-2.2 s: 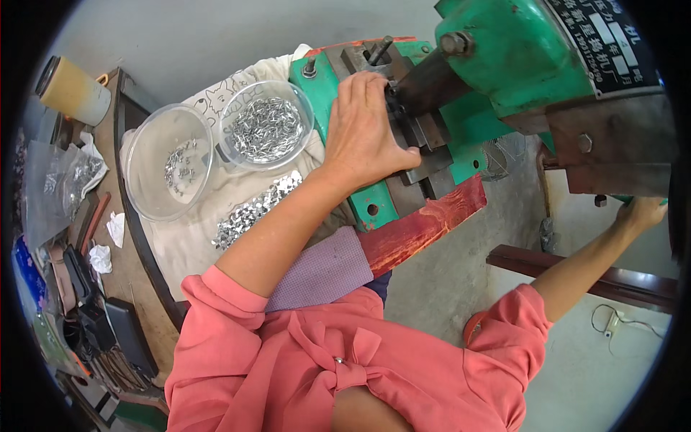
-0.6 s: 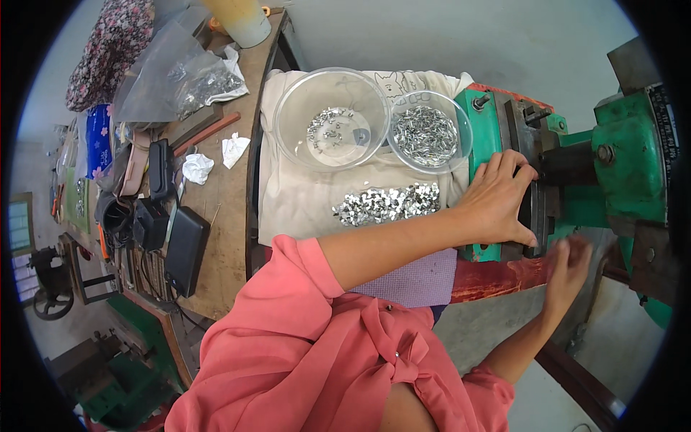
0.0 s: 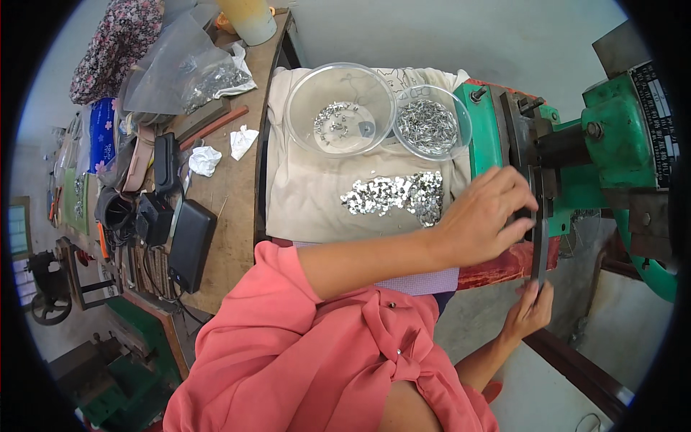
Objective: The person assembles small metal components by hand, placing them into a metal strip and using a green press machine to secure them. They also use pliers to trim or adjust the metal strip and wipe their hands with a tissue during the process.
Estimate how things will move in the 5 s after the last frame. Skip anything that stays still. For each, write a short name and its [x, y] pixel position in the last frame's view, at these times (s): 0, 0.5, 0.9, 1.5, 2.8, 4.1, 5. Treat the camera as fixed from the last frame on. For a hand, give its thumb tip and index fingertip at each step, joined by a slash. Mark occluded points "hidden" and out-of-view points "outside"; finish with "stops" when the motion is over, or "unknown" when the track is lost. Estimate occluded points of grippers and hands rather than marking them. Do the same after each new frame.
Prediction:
grooved metal jig bar: [539, 246] [446, 211] [328, 88] [328, 141] [365, 262] stops
flat metal cover strip: [542, 246] [453, 216] [349, 101] [420, 245] [452, 258] stops
crumpled white tissue: [204, 161] [204, 161] [204, 161] [204, 161] [200, 165] hidden [357, 216]
left hand: [524, 228]/[531, 202] [432, 196]/[442, 197] [329, 100]/[344, 76] [325, 143]/[343, 132] [194, 175]/[190, 164] outside [326, 234]/[329, 195]
right hand: [537, 282]/[535, 280] [468, 225]/[469, 212] [389, 91]/[389, 85] [452, 230]/[451, 232] [491, 258]/[491, 254] [397, 415]/[423, 414] [389, 225]/[379, 200]

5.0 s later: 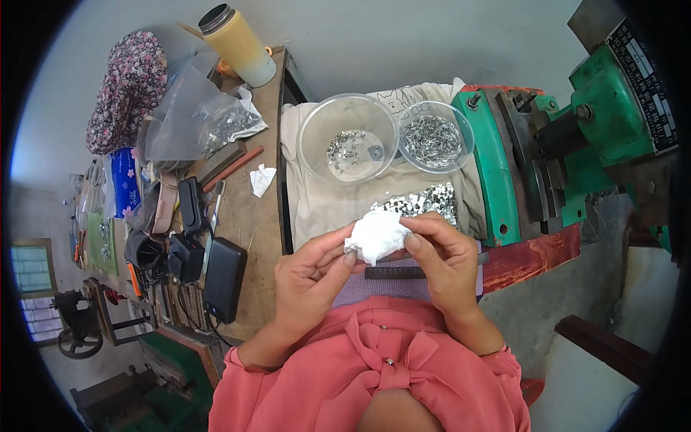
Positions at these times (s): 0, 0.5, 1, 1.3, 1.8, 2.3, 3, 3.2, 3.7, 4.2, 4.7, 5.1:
crumpled white tissue: [377, 235] [374, 248] [382, 241] [384, 242] [373, 243] [379, 239] [385, 252] [386, 264] [393, 289] [406, 359] outside outside
left hand: [350, 255]/[350, 220] [344, 252]/[352, 232] [345, 245]/[348, 236] [367, 247]/[358, 237] [362, 244]/[352, 239] [358, 245]/[361, 239] [371, 249]/[370, 230] [369, 253]/[364, 244] [381, 286]/[382, 252] outside outside outside
right hand: [407, 241]/[395, 219] [395, 240]/[389, 229] [406, 222]/[395, 224] [403, 225]/[396, 223] [378, 266]/[378, 239] [374, 268]/[371, 247] [386, 258]/[391, 238] [387, 264]/[387, 247] [401, 288]/[401, 265] outside outside outside

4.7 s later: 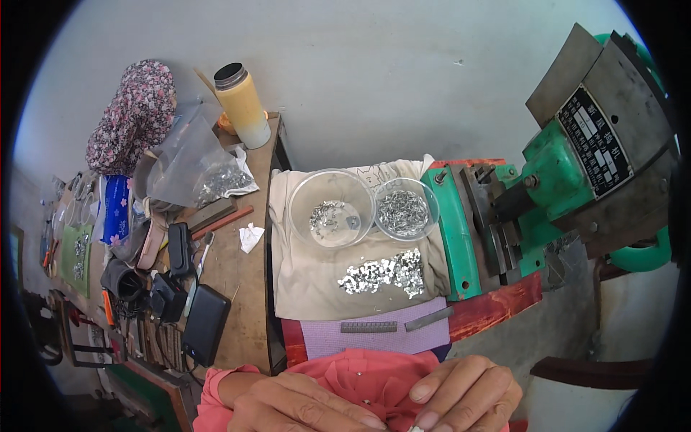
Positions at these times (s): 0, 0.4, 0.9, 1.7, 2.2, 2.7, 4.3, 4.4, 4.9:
crumpled white tissue: [416, 429] outside [365, 301] [545, 326] [492, 331] hidden hidden hidden hidden
left hand: outside outside [341, 318]/[319, 270] [360, 301]/[375, 272] [386, 308]/[395, 320] [395, 315]/[405, 289] [330, 395]/[359, 388] [318, 395]/[341, 383] [290, 360]/[297, 343]
right hand: outside outside [372, 313]/[370, 299] [535, 332]/[547, 322] [493, 327]/[496, 329] [512, 267]/[515, 268] [456, 351]/[456, 345] [454, 344]/[454, 335] [398, 303]/[395, 296]

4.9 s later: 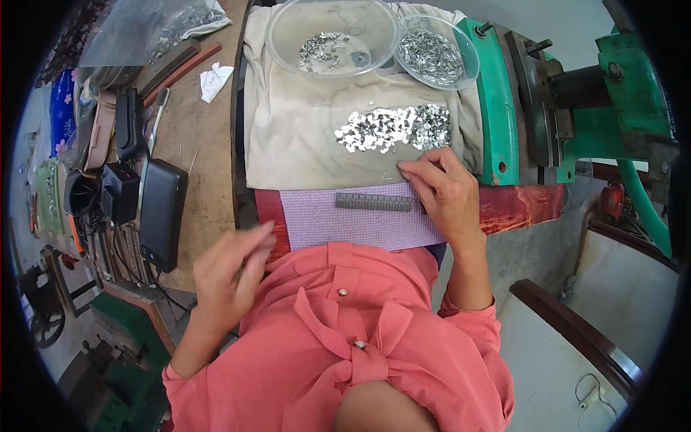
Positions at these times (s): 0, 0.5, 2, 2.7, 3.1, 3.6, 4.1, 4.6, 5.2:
left hand: [265, 252]/[274, 227] [335, 162]/[339, 154] [320, 176]/[321, 163] [332, 173]/[326, 166] [328, 193]/[323, 186] [336, 209]/[338, 191] [347, 156]/[351, 143] [337, 172]/[336, 158] [335, 168]/[337, 155]
right hand: [410, 175]/[409, 165] [409, 175]/[415, 168] [345, 176]/[345, 164] [372, 166]/[374, 157] [380, 209]/[390, 203] [389, 179]/[392, 167] [377, 175]/[384, 167] [381, 181]/[386, 172] [384, 173]/[387, 161]

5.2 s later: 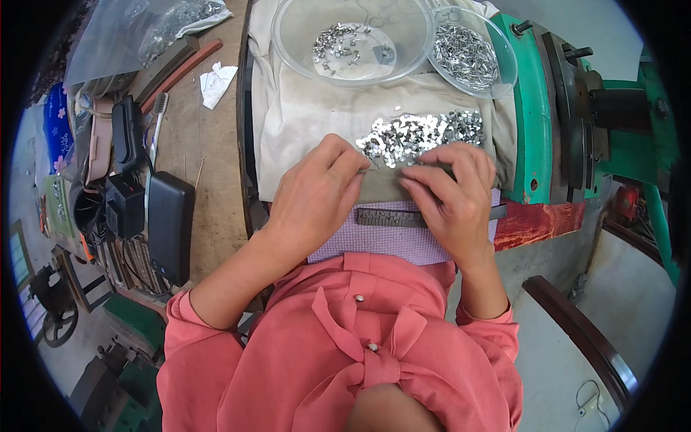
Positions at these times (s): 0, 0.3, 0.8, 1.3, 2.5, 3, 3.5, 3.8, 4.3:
left hand: [356, 178]/[358, 164] [376, 171]/[374, 161] [363, 185]/[362, 179] [345, 201]/[345, 197] [374, 226]/[374, 220] [356, 225]/[356, 211] [365, 224]/[364, 214] [367, 227]/[366, 215] [372, 225]/[374, 212]
right hand: [409, 184]/[413, 173] [399, 172]/[406, 165] [416, 220]/[423, 212] [389, 170]/[390, 163] [407, 187]/[412, 182] [399, 179]/[401, 171] [418, 220]/[426, 213] [412, 229]/[416, 221] [401, 226]/[405, 222]

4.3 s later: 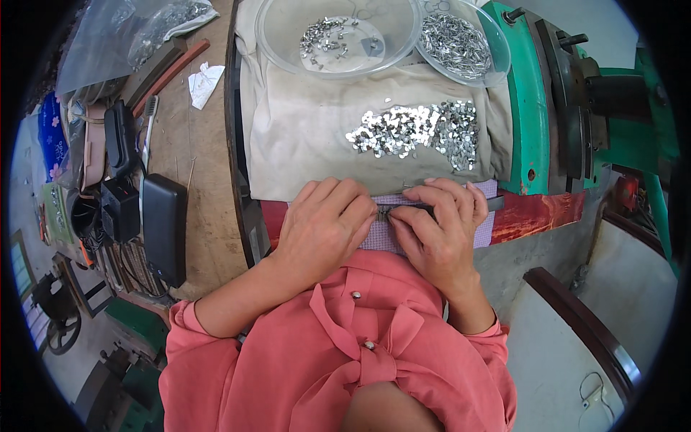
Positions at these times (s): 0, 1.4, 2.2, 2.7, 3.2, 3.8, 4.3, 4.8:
left hand: [366, 220]/[368, 207] [351, 218]/[349, 211] [364, 226]/[363, 205] [369, 222]/[371, 208] [373, 222]/[375, 208] [380, 229]/[387, 205] [361, 229]/[365, 206] [382, 223]/[386, 214]
right hand: [396, 220]/[400, 216] [404, 158]/[407, 151] [404, 172]/[406, 164] [396, 168]/[398, 158] [398, 173]/[405, 168] [413, 198]/[418, 193] [409, 160]/[416, 154] [412, 216]/[416, 210]

